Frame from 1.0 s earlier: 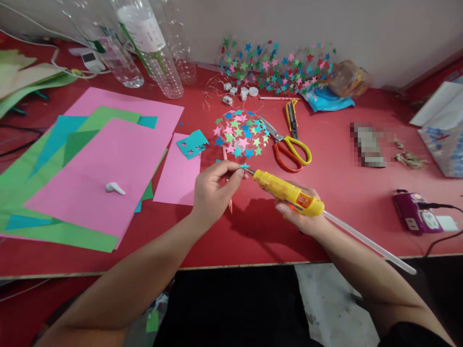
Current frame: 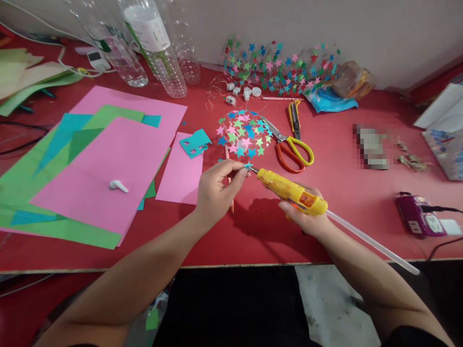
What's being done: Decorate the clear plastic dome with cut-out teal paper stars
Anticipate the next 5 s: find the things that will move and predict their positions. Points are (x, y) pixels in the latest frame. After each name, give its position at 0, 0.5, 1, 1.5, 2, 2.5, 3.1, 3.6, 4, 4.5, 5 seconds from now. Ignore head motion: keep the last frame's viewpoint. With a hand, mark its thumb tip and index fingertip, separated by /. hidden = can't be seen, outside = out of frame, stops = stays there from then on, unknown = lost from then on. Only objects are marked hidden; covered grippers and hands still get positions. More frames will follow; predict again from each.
yellow hot glue gun: (291, 193) (291, 193) (291, 192) (290, 191) (289, 192) (291, 192) (291, 192) (289, 192) (277, 207) (267, 193) (268, 193)
small teal paper star: (248, 167) (248, 167) (248, 167) (248, 167) (248, 167) (247, 165) (248, 166) (248, 167) (232, 161) (255, 176) (261, 170)
left hand: (244, 170)/(250, 175) (244, 170)/(250, 175) (244, 170)/(250, 175) (244, 170)/(249, 175) (243, 170)/(248, 175) (244, 169)/(248, 176) (244, 169)/(247, 176) (242, 171)/(249, 174) (227, 165)/(234, 171) (253, 177)/(253, 184) (256, 177)/(254, 192)
right hand: (277, 203)/(274, 200) (276, 202)/(273, 198) (276, 202)/(273, 199) (276, 201)/(275, 200) (276, 201)/(269, 196) (275, 202)/(267, 194) (274, 202)/(269, 195) (273, 200)/(271, 199) (276, 208)/(275, 205) (278, 187)/(272, 186) (277, 176)/(273, 182)

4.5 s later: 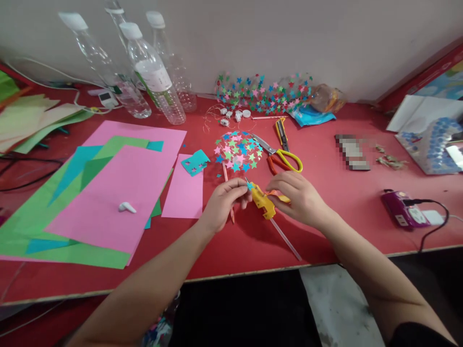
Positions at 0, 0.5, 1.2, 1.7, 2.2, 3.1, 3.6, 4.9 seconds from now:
small teal paper star: (250, 187) (254, 181) (259, 174) hidden hidden (253, 176) (253, 177) hidden
left hand: (248, 188)/(249, 194) (251, 188)/(250, 201) (250, 171)/(254, 161) (248, 168)/(253, 162) (245, 168)/(248, 163) (248, 177)/(251, 177) (250, 177)/(253, 177) (248, 174)/(249, 177)
right hand: (271, 195)/(265, 194) (268, 185)/(266, 191) (262, 174)/(264, 177) (263, 172)/(262, 176) (262, 173)/(260, 178) (259, 180)/(254, 180) (258, 178)/(253, 179) (258, 174)/(253, 171)

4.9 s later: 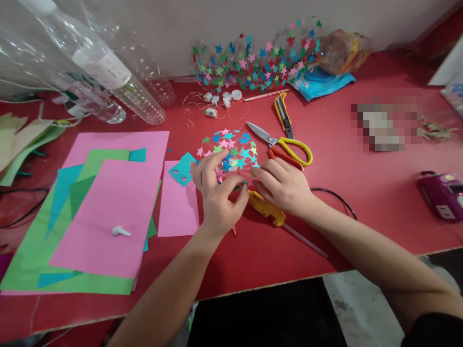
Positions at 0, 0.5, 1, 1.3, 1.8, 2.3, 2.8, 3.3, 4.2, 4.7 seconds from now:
left hand: (243, 181)/(246, 184) (243, 178)/(242, 182) (240, 175)/(239, 178) (239, 176)/(239, 180) (241, 177)/(239, 180) (239, 176)/(239, 179) (239, 174)/(237, 177) (241, 179)/(244, 179) (196, 162)/(200, 166) (205, 186)/(213, 202)
right hand: (257, 179)/(251, 175) (256, 182)/(250, 178) (316, 132)/(309, 130) (392, 105)/(388, 98) (388, 105)/(382, 101) (290, 156)/(277, 153) (255, 180)/(242, 170) (256, 178)/(246, 173) (273, 168)/(264, 169) (283, 202)/(270, 197)

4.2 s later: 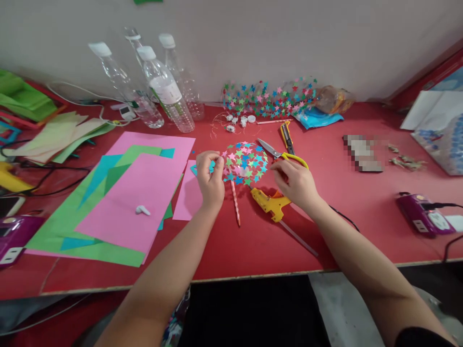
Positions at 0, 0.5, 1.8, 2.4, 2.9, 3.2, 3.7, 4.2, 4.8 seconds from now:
yellow hot glue gun: (268, 203) (267, 204) (329, 170) stops
star-covered clear plastic dome: (244, 163) (244, 163) (244, 163) (244, 163) (256, 167) (261, 172) (261, 177) (258, 176) (268, 181)
left hand: (220, 159)/(221, 162) (234, 164)/(235, 179) (250, 216)/(252, 219) (212, 155)/(216, 155) (232, 168)/(238, 160) (235, 171)/(245, 168) (237, 173)/(241, 172) (237, 172)/(238, 169) (241, 173)/(252, 171)
right hand: (277, 171)/(269, 171) (282, 203)/(271, 198) (326, 178)/(329, 177) (270, 174)/(268, 166) (276, 162)/(269, 153) (280, 168)/(274, 157) (282, 168)/(275, 158) (285, 169)/(275, 159) (289, 159)/(278, 157)

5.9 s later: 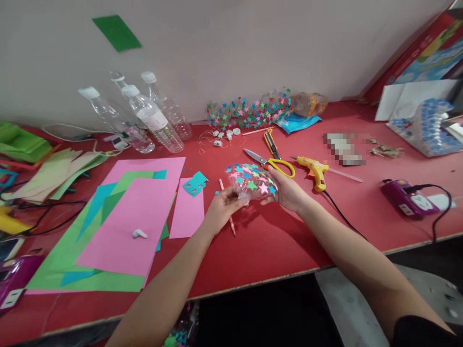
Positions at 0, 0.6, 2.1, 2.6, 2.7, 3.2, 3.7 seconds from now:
star-covered clear plastic dome: (252, 181) (230, 166) (241, 189) (231, 182) (228, 179) (216, 168) (219, 172)
left hand: (247, 197)/(244, 193) (224, 179)/(236, 183) unknown
right hand: (265, 167)/(255, 174) (267, 166)/(264, 170) (263, 168)/(261, 176) (266, 166)/(260, 174) (266, 166)/(259, 174) (265, 167)/(259, 175) (256, 182)/(255, 179)

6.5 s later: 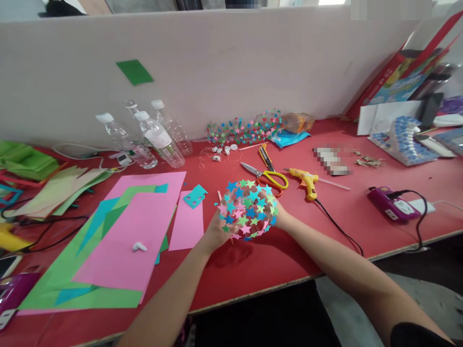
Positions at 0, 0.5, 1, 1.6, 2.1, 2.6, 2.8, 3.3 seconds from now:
star-covered clear plastic dome: (247, 209) (248, 210) (246, 202) (245, 193) stops
left hand: (241, 219)/(236, 196) (242, 220)/(239, 198) (241, 209)/(229, 185) (244, 212)/(232, 186) (237, 211)/(233, 190) (233, 208)/(229, 193) (228, 205)/(224, 192) (225, 201)/(220, 191)

